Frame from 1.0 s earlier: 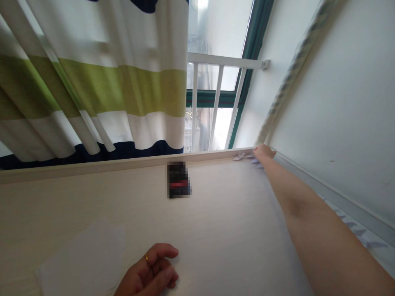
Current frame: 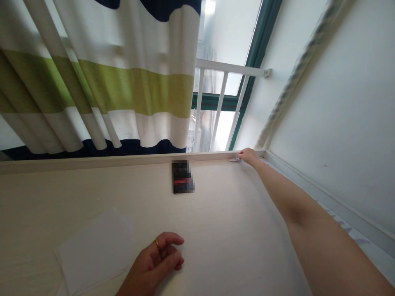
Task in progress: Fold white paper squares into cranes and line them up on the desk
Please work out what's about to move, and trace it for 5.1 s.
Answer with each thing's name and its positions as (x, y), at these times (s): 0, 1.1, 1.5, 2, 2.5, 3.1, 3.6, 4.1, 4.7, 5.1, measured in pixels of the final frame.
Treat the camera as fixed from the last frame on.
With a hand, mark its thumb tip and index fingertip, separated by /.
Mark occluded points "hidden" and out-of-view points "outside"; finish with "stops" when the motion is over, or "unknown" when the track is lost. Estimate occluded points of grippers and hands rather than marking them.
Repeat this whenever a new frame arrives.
white paper square: (94, 249) (94, 249) (94, 249) (102, 238) (110, 236) (73, 215) (175, 229) (166, 233) (169, 251) (165, 248)
left hand: (181, 249)/(182, 243) (178, 248)/(179, 236) (126, 251)/(121, 220) (110, 265)/(108, 256) (87, 260)/(92, 258) (11, 265)/(20, 265) (161, 249)/(150, 252) (145, 242)/(135, 255) (149, 250)/(152, 240) (132, 235)/(148, 226)
right hand: (239, 156)/(238, 157) (178, 222)/(179, 227) (177, 230)/(181, 240) (171, 243)/(173, 249) outside/(125, 270) (111, 291)/(118, 246) (172, 234)/(169, 225) (175, 239)/(172, 232) (173, 251)/(168, 240) (173, 258)/(164, 250)

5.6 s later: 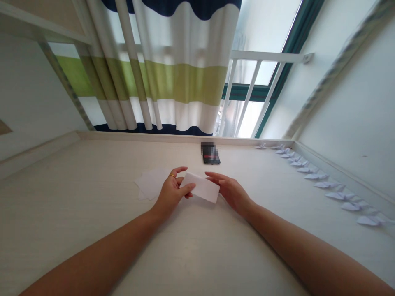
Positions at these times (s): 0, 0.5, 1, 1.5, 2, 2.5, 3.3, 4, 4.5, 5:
white paper square: (201, 187) (211, 184) (197, 184) (204, 187) (203, 188) (203, 188) (203, 187) (204, 188) (205, 186) (203, 193)
left hand: (196, 184)/(188, 169) (198, 184)/(192, 175) (199, 186)/(200, 181) (200, 187)/(201, 184) (199, 186)/(200, 183) (199, 186)/(200, 183) (199, 186)/(201, 184) (199, 186)/(201, 185) (201, 188)/(192, 179) (196, 183)/(193, 178)
right hand: (216, 183)/(206, 174) (214, 189)/(208, 188) (210, 196)/(205, 182) (213, 182)/(215, 187) (213, 184)/(217, 189) (213, 184)/(217, 189) (214, 182)/(220, 190) (214, 182)/(219, 189) (214, 179)/(218, 189) (210, 184)/(219, 193)

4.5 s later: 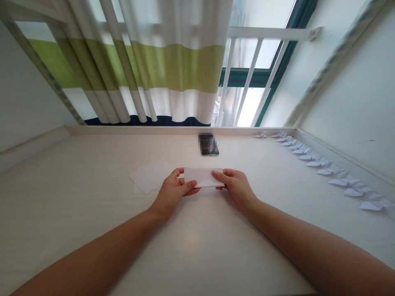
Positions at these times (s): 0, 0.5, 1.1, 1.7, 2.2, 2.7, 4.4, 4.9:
white paper square: (204, 178) (201, 185) (201, 191) (202, 193) (206, 189) (203, 190) stops
left hand: (199, 180)/(190, 171) (194, 175)/(191, 170) (194, 187)/(195, 182) (195, 188)/(197, 190) (194, 188)/(197, 191) (195, 188)/(197, 191) (194, 189)/(198, 188) (200, 179)/(200, 184)
right hand: (213, 170)/(217, 180) (208, 176)/(218, 185) (207, 182)/(213, 190) (210, 183)/(217, 178) (192, 220)/(187, 216) (208, 217)/(208, 220) (214, 196)/(212, 196) (221, 177)/(213, 164)

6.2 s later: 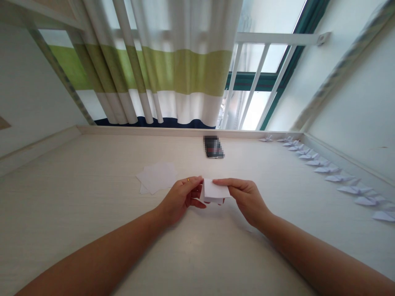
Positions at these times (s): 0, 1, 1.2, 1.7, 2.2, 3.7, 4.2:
white paper square: (214, 191) (210, 192) (210, 193) (210, 192) (210, 192) (207, 208) (206, 214)
left hand: (202, 176)/(210, 185) (210, 190)/(207, 185) (210, 190)/(208, 185) (210, 191)/(208, 186) (210, 191)/(207, 185) (211, 192)/(206, 194) (212, 196)/(209, 198)
right hand: (222, 187)/(213, 182) (211, 189)/(216, 195) (211, 189)/(217, 194) (211, 190)/(218, 196) (211, 191)/(218, 194) (208, 196)/(220, 207) (206, 203)/(213, 212)

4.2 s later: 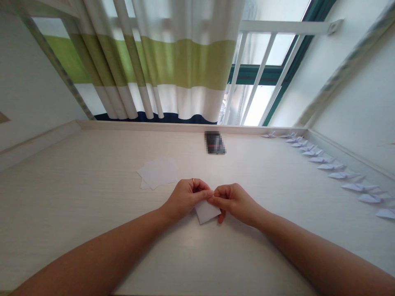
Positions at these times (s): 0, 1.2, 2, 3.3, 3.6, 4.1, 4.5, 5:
white paper square: (207, 210) (210, 189) (213, 200) (217, 188) (213, 179) (213, 180) (211, 184) (210, 183)
left hand: (214, 192)/(210, 194) (206, 177)/(205, 180) (210, 186)/(209, 189) (211, 181)/(215, 191) (207, 176)/(210, 182) (211, 182)/(209, 187) (205, 173)/(206, 180) (199, 174)/(208, 174)
right hand: (207, 199)/(214, 208) (216, 186)/(219, 189) (222, 184)/(225, 192) (218, 190)/(218, 195) (215, 191)/(212, 179) (218, 180)/(217, 183) (216, 188)/(214, 190) (217, 188)/(214, 183)

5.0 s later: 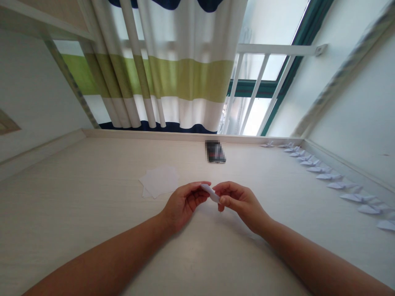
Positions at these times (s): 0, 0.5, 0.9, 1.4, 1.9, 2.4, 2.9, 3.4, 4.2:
white paper square: (210, 192) (214, 191) (212, 202) (213, 207) (211, 210) (210, 210) (210, 210) (210, 212) (210, 215)
left hand: (200, 183)/(208, 183) (204, 191)/(212, 186) (212, 194)/(214, 190) (214, 195)/(213, 198) (212, 194)/(216, 196) (209, 194)/(216, 194) (213, 194)/(214, 197) stops
right hand: (217, 197)/(215, 192) (221, 185)/(220, 193) (224, 184)/(223, 196) (221, 190)/(219, 192) (224, 197)/(213, 197) (229, 201)/(211, 202) (222, 201)/(212, 198) (214, 198)/(218, 202) (214, 197)/(217, 203)

